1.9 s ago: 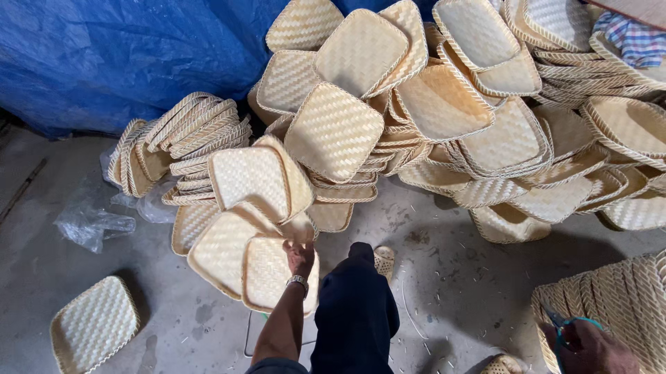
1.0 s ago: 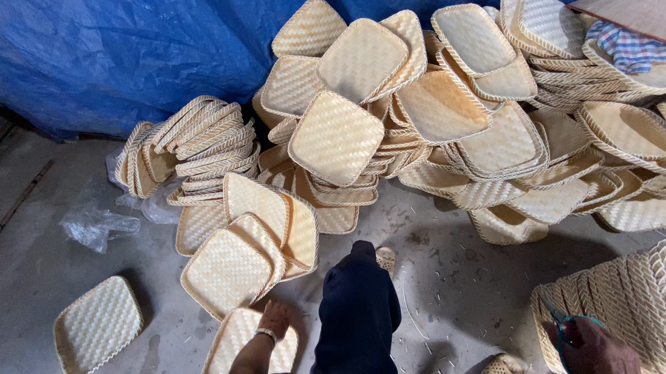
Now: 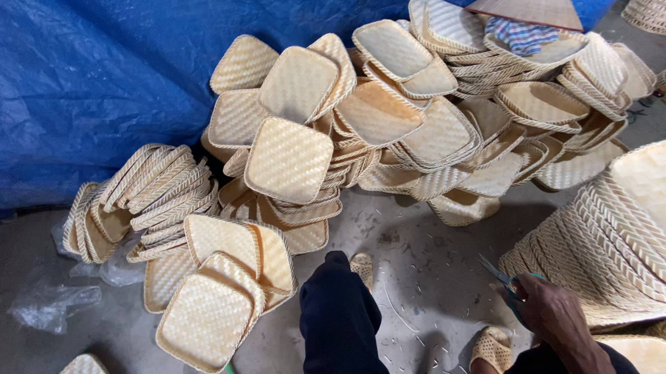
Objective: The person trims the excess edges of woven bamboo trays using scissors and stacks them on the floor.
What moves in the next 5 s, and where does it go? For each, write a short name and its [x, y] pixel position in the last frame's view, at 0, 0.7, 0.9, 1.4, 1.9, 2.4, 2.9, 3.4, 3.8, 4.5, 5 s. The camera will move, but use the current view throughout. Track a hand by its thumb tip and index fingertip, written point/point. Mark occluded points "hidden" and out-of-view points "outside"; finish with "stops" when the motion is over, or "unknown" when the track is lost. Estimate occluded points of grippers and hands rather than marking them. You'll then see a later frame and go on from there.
green-handled scissors: [508, 283] [507, 273] [509, 272] [574, 214] [552, 190] [546, 196] [533, 177] [531, 178] [541, 180] [529, 200] [563, 202]
woven bamboo tray: [258, 310] [309, 134] [357, 136] [420, 183] [433, 215] [404, 197] [410, 202] [411, 205] [408, 201] [433, 154] [453, 200]
left hand: [260, 355]/[252, 364] [251, 149]/[253, 139] [293, 146]/[295, 136] [354, 152]/[359, 144] [381, 151]/[385, 147] [348, 142]/[353, 142] [355, 143]/[358, 141] [356, 143]/[360, 142] [352, 144]/[357, 145] [351, 156]/[356, 156] [411, 149]/[395, 118]
right hand: [497, 291]/[522, 295] [497, 282]/[520, 287] [497, 282]/[524, 287] [554, 211]/[563, 198] [527, 190]/[546, 176] [533, 209]/[552, 199] [537, 189]/[556, 181] [542, 189]/[556, 180] [542, 189]/[557, 185] [509, 198]/[506, 187] [541, 209]/[534, 206]

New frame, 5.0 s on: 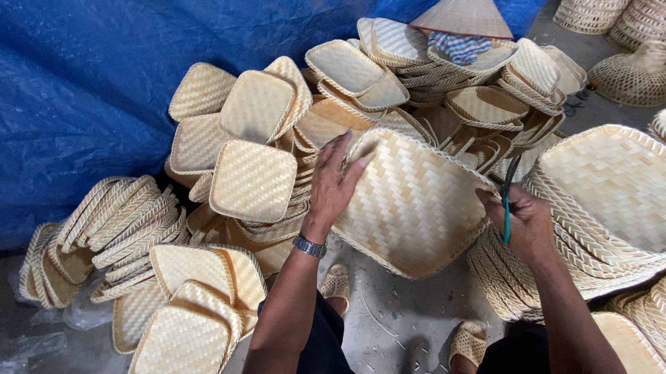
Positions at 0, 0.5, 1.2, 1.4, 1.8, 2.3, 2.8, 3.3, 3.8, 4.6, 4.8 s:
green-handled scissors: [506, 195] [502, 201] [502, 202] [500, 201] [465, 202] [449, 196] [448, 198] [446, 197] [450, 193] [516, 188] [507, 209]
woven bamboo tray: [409, 203] [405, 219] [408, 219] [409, 221] [400, 196] [404, 187] [403, 193] [402, 192] [400, 190] [387, 172] [388, 166]
left hand: [364, 159]/[347, 131] [364, 160]/[364, 144] [364, 164]/[363, 148] [365, 167]/[362, 148] [366, 172]/[365, 155] [375, 189]/[376, 164] [376, 188]/[375, 164] [375, 185]/[373, 160] [372, 185]/[369, 161] [326, 158]/[320, 144] [314, 155]/[314, 144]
right hand: [488, 203]/[483, 201] [482, 211]/[478, 205] [483, 210]/[480, 208] [479, 208]/[477, 200] [451, 227]/[479, 212] [442, 219]/[473, 211] [444, 218]/[472, 213] [438, 218]/[466, 208] [439, 216]/[471, 207] [484, 191]/[509, 184] [481, 203]/[490, 201]

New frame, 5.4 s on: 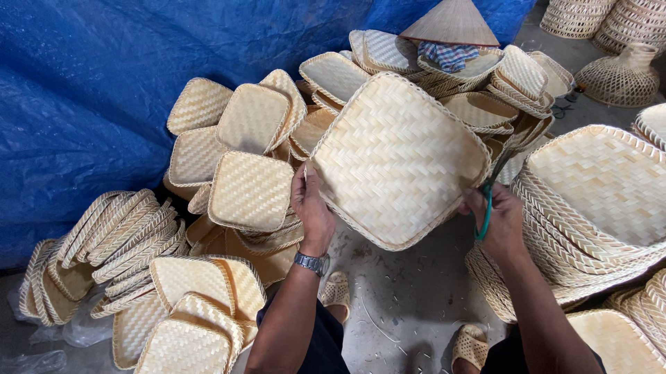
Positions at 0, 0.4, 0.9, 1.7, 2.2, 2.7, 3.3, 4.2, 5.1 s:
green-handled scissors: [487, 193] [510, 184] [517, 181] [482, 184] [521, 163] [505, 184] [471, 190] [470, 239] [457, 256]
woven bamboo tray: [398, 161] [415, 176] [420, 172] [405, 145] [464, 135] [416, 166] [417, 202] [389, 253] [381, 237]
left hand: [309, 169]/[309, 160] [328, 164]/[329, 152] [333, 169]/[336, 160] [315, 171]/[318, 164] [274, 161]/[278, 154] [296, 158]/[325, 146] [335, 175]/[364, 170] [371, 266]/[372, 281] [370, 243]/[371, 243]
right hand: [467, 191]/[462, 190] [485, 184]/[485, 192] [491, 178]/[492, 189] [462, 175]/[468, 183] [516, 171]/[531, 167] [488, 174]/[492, 179] [462, 176]/[473, 177] [457, 249]/[484, 250] [454, 271]/[468, 256]

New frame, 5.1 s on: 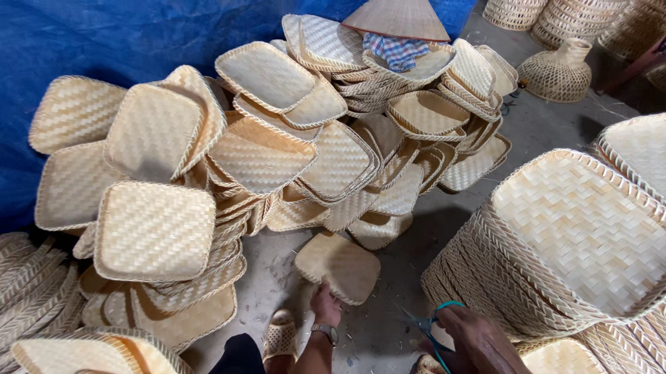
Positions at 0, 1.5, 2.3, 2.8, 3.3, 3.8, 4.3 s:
green-handled scissors: [429, 325] [543, 288] [404, 322] [390, 321] [384, 323] [381, 316] [424, 306]
woven bamboo tray: [337, 268] [459, 181] [449, 174] [484, 211] [461, 203] [454, 211] [439, 196]
left hand: [324, 278]/[325, 276] [275, 236]/[320, 203] [293, 242]/[312, 220] [320, 259]/[342, 238] [333, 265]/[346, 239] [333, 265]/[346, 237] [283, 247]/[302, 224]
right hand: [426, 346]/[442, 325] [493, 287]/[479, 266] [384, 348]/[416, 322] [370, 346]/[415, 338] [364, 349]/[403, 337] [361, 339]/[403, 338] [398, 330]/[443, 328]

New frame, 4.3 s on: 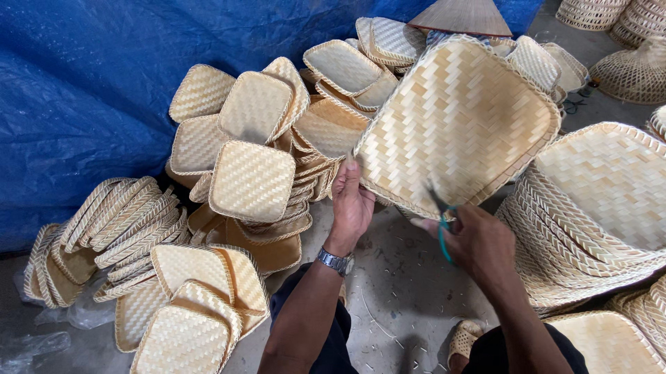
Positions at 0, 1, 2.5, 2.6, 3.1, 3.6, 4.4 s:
green-handled scissors: [444, 215] [527, 195] [510, 206] [504, 207] [502, 211] [483, 195] [505, 206]
woven bamboo tray: [456, 129] [439, 118] [401, 160] [403, 165] [405, 174] [415, 178] [415, 181]
left hand: [349, 164]/[362, 152] [348, 173]/[372, 160] [309, 152]/[318, 145] [312, 152]/[322, 144] [318, 151]/[334, 149] [364, 175]/[365, 166] [368, 182]/[364, 169]
right hand: [424, 229]/[458, 234] [502, 187]/[493, 201] [491, 200]/[487, 204] [480, 203]/[487, 214] [485, 203]/[500, 214] [459, 206]/[497, 208] [481, 204]/[506, 210]

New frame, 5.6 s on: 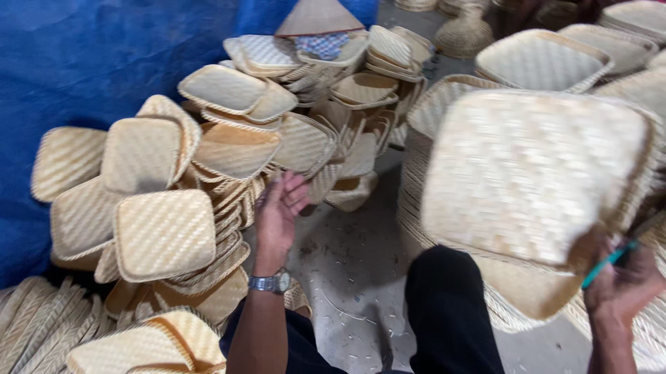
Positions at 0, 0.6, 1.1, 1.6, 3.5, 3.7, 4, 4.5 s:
green-handled scissors: [616, 256] [578, 361] [557, 311] [559, 310] hidden [425, 222] [404, 200] [434, 169]
woven bamboo tray: [536, 177] [540, 300] [521, 263] [521, 264] hidden hidden hidden hidden
woven bamboo tray: [200, 341] [200, 341] [200, 341] [200, 341] [170, 340] [147, 316] [205, 198] [358, 143]
left hand: [276, 179]/[291, 174] [287, 176]/[294, 172] [284, 184]/[292, 180] [284, 184]/[290, 181] [203, 320]/[191, 322] [195, 294]/[185, 295] [259, 254]/[255, 233] [348, 220]/[347, 197]
right hand: [603, 254]/[603, 253] [574, 343]/[576, 368] [552, 305]/[556, 315] [549, 303]/[555, 316] unknown

